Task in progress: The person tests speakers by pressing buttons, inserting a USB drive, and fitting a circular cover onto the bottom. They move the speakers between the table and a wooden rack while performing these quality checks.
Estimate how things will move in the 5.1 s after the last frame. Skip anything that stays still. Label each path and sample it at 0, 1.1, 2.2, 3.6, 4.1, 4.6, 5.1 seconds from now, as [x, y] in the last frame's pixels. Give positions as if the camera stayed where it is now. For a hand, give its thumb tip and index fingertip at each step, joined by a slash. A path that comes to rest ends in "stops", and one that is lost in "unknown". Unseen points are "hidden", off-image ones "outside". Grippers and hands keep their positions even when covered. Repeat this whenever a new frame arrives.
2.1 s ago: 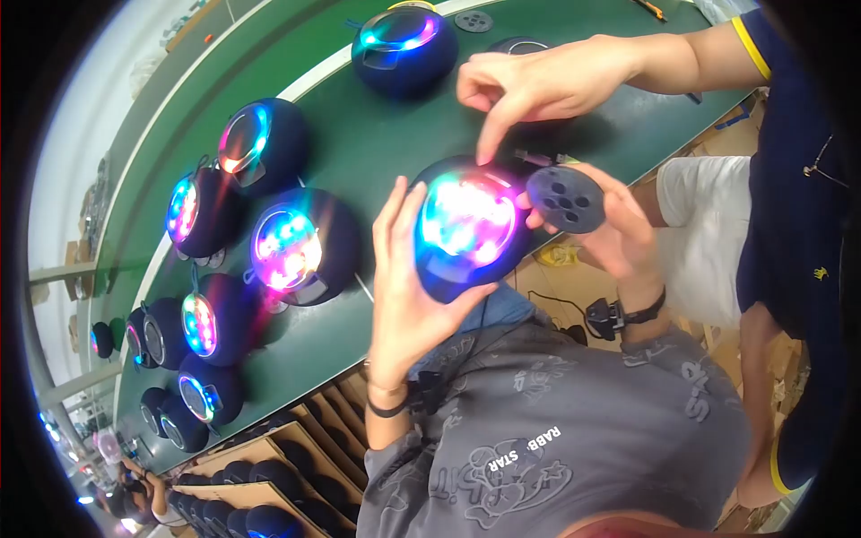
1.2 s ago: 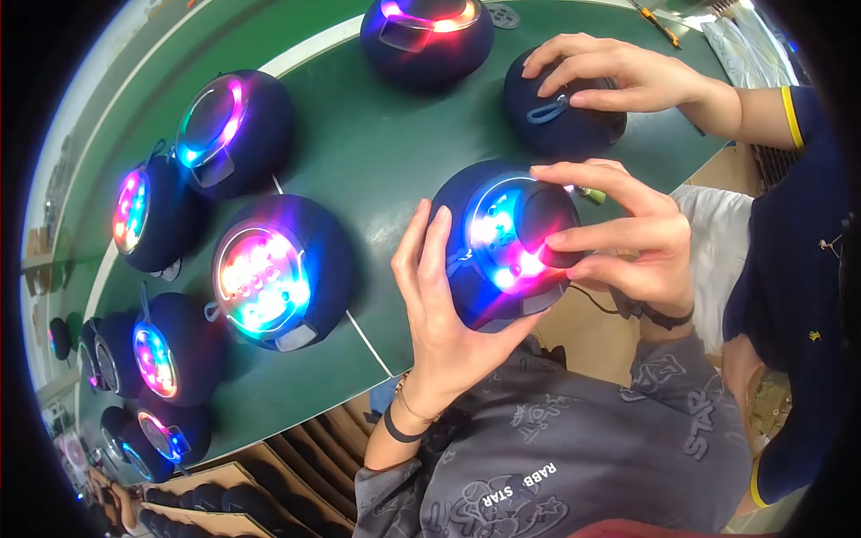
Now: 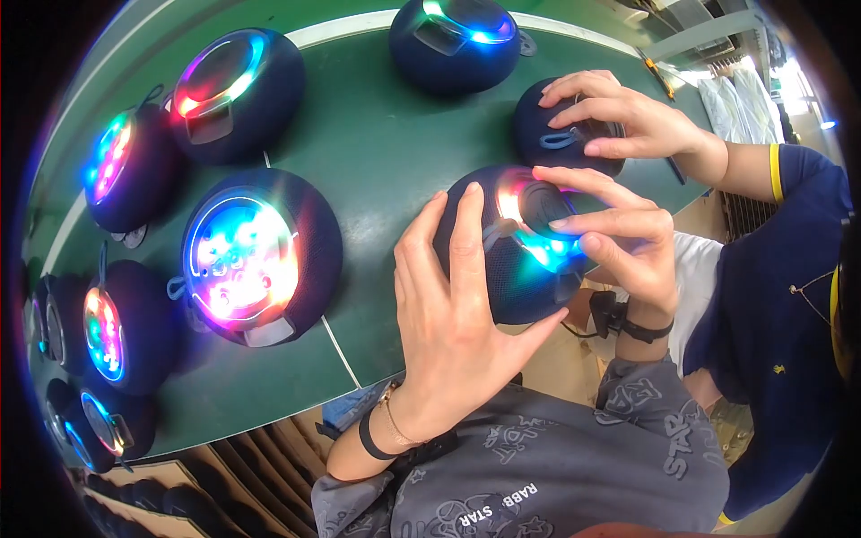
round navy LED speaker: [511, 245] [506, 253] [485, 273] [474, 263] [479, 257] stops
round black button cover: [546, 210] [543, 230] [510, 272] [501, 261] stops
left hand: [540, 302]/[477, 182] [537, 314]/[475, 194] [504, 341]/[451, 230] [453, 361]/[437, 305] [428, 370]/[411, 316] [460, 364]/[437, 314] [470, 355]/[451, 322]
right hand: [575, 247]/[554, 227] [567, 281]/[550, 250] [581, 274]/[583, 218] [510, 267]/[423, 278] [511, 253]/[415, 274] [477, 307]/[444, 292] [551, 272]/[527, 227]

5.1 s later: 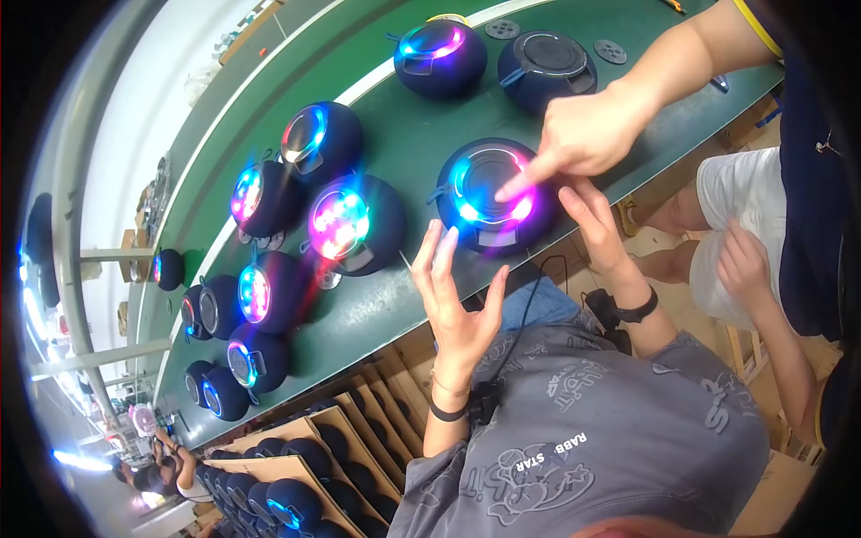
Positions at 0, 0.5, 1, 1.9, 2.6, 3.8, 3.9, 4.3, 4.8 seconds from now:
round navy LED speaker: [498, 196] [498, 196] [494, 197] [491, 175] [470, 128] stops
round black button cover: [494, 184] [494, 184] [493, 184] [486, 158] [465, 110] stops
round navy LED speaker: [357, 225] [357, 225] [357, 225] [357, 225] [394, 217] [395, 217] [395, 217] [395, 217] [421, 234]
round black button cover: [327, 277] [327, 277] [327, 277] [327, 277] [327, 277] [431, 297] [440, 299] [475, 212] [519, 193]
left hand: [502, 269]/[451, 228] [499, 266]/[457, 230] [495, 265]/[458, 234] [500, 256]/[476, 221] [407, 243]/[320, 234] [407, 316]/[406, 311] [412, 318]/[412, 310] [397, 257]/[301, 208] [446, 277]/[390, 231]
right hand: [557, 192]/[540, 167] [561, 190]/[542, 161] [553, 207]/[541, 155] [503, 232]/[531, 126] [492, 217]/[487, 174] [443, 329]/[399, 314] [452, 325]/[409, 312] [479, 262]/[462, 212] [568, 164]/[488, 182]

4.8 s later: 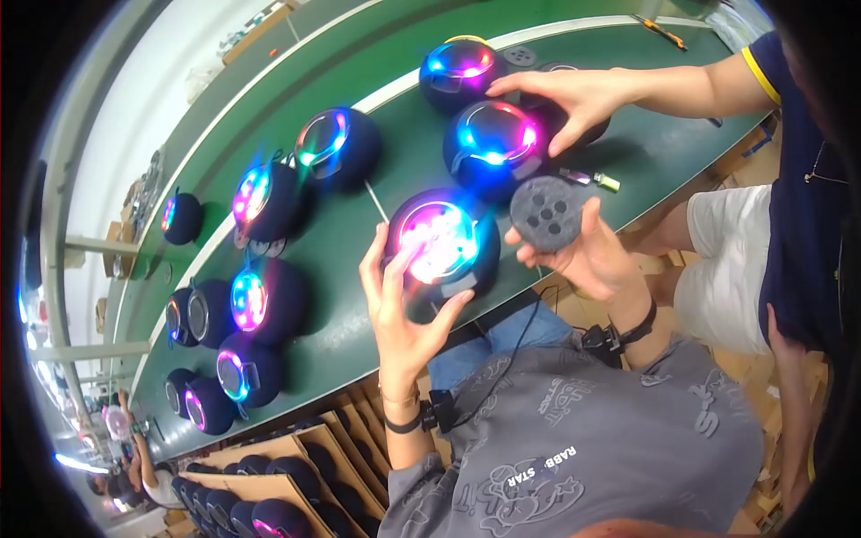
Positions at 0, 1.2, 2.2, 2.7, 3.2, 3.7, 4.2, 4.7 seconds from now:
round navy LED speaker: [443, 249] [435, 236] stops
round black button cover: [546, 214] [542, 260] [541, 254] [542, 251] [540, 240] [543, 312] [530, 318] [533, 318]
left hand: [468, 293]/[418, 243] [470, 283]/[392, 248] [471, 283]/[394, 247] unknown
right hand: [600, 190]/[518, 202] [560, 289]/[522, 227] [565, 278]/[518, 218] [571, 261]/[519, 227] [570, 248]/[516, 220] [580, 305]/[515, 285] [564, 342]/[532, 303] [560, 344]/[531, 309]

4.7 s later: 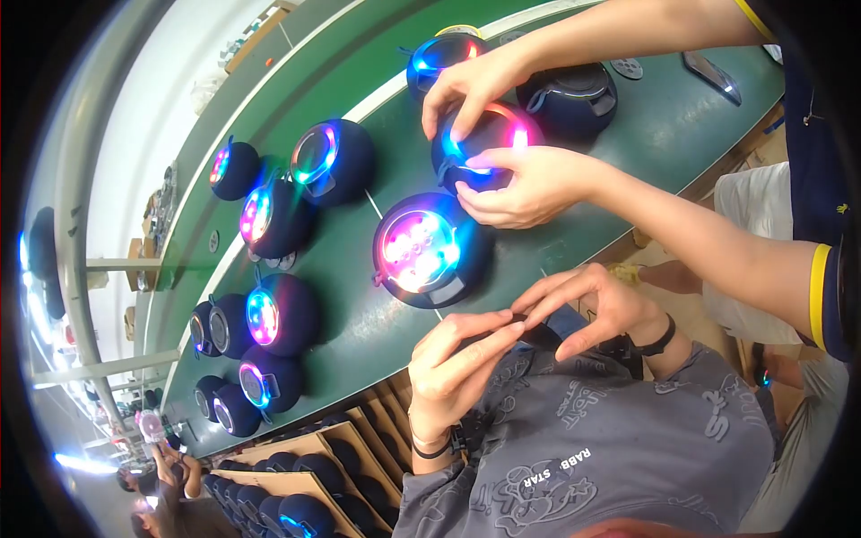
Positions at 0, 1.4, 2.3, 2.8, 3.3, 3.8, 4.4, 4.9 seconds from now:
round navy LED speaker: [432, 250] [432, 250] [421, 259] [476, 281] [478, 265] [474, 262] [477, 267] [477, 271]
round black button cover: [534, 331] hidden [525, 233] [546, 219] [481, 228] [480, 223] [473, 232] [477, 234]
left hand: [513, 345]/[519, 324] [438, 302]/[396, 278] [482, 294]/[356, 251] [524, 314]/[418, 251] [529, 296]/[419, 233] stops

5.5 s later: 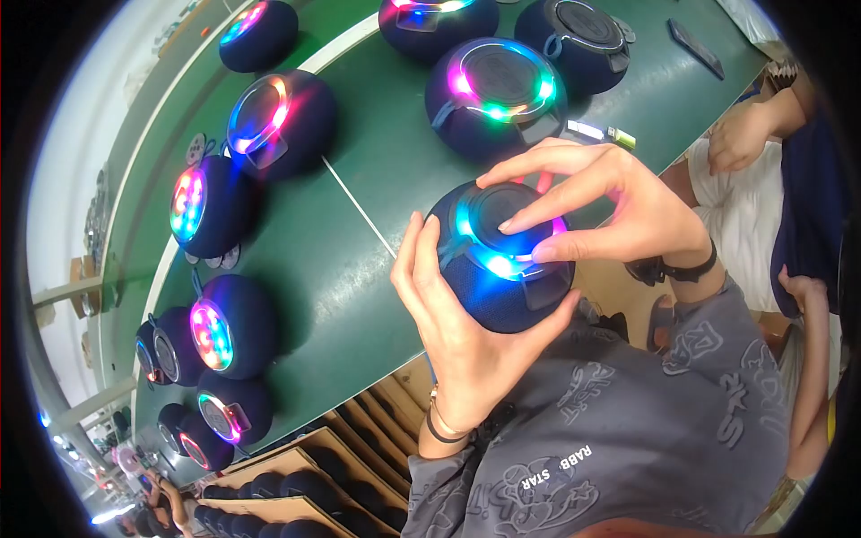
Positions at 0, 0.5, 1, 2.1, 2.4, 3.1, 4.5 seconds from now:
round navy LED speaker: [502, 256] [497, 264] [471, 271] [477, 272] [426, 221] [414, 223] [294, 270]
round black button cover: [510, 219] [513, 238] [475, 270] [473, 269] [421, 216] [398, 204] [266, 273]
round navy LED speaker: [258, 35] [258, 35] [258, 35] [258, 35] [258, 35] [258, 35] outside
round black button cover: [196, 148] [196, 148] [196, 148] [196, 148] [196, 148] [196, 148] [280, 65]
left hand: [555, 291]/[431, 213] [551, 304]/[434, 224] [524, 333]/[448, 243] [526, 320]/[421, 274] [500, 249]/[371, 227] [485, 246]/[369, 230] [277, 61]/[262, 49]
right hand: [544, 262]/[512, 231] [541, 272]/[515, 248] [463, 233]/[441, 203] [531, 254]/[502, 205] [517, 227]/[479, 219] [440, 245]/[430, 237] outside

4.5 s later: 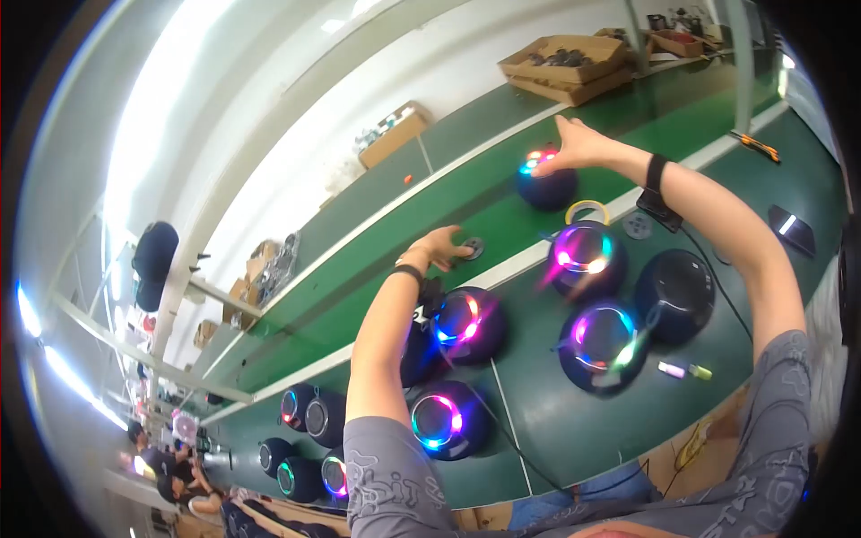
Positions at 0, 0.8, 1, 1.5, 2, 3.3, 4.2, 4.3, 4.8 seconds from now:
round navy LED speaker: [546, 179] [545, 381] [554, 471] [566, 452] stops
round black button cover: [472, 247] [319, 291] [479, 455] [551, 483] [576, 523] [655, 409] [632, 432] [614, 433] [595, 425]
left hand: [472, 254]/[460, 233] [277, 366]/[294, 348] [455, 523]/[447, 492] [544, 526]/[543, 508] [554, 537]/[558, 532] [582, 502]/[523, 440] [594, 496]/[534, 438] [594, 496]/[533, 437] [596, 494]/[532, 427]
right hand: [534, 174]/[559, 118] [556, 462]/[489, 347] [570, 517]/[518, 450] [564, 533]/[561, 513] outside [684, 409]/[635, 403] [631, 466]/[617, 422] [607, 473]/[600, 444] [589, 457]/[581, 439]

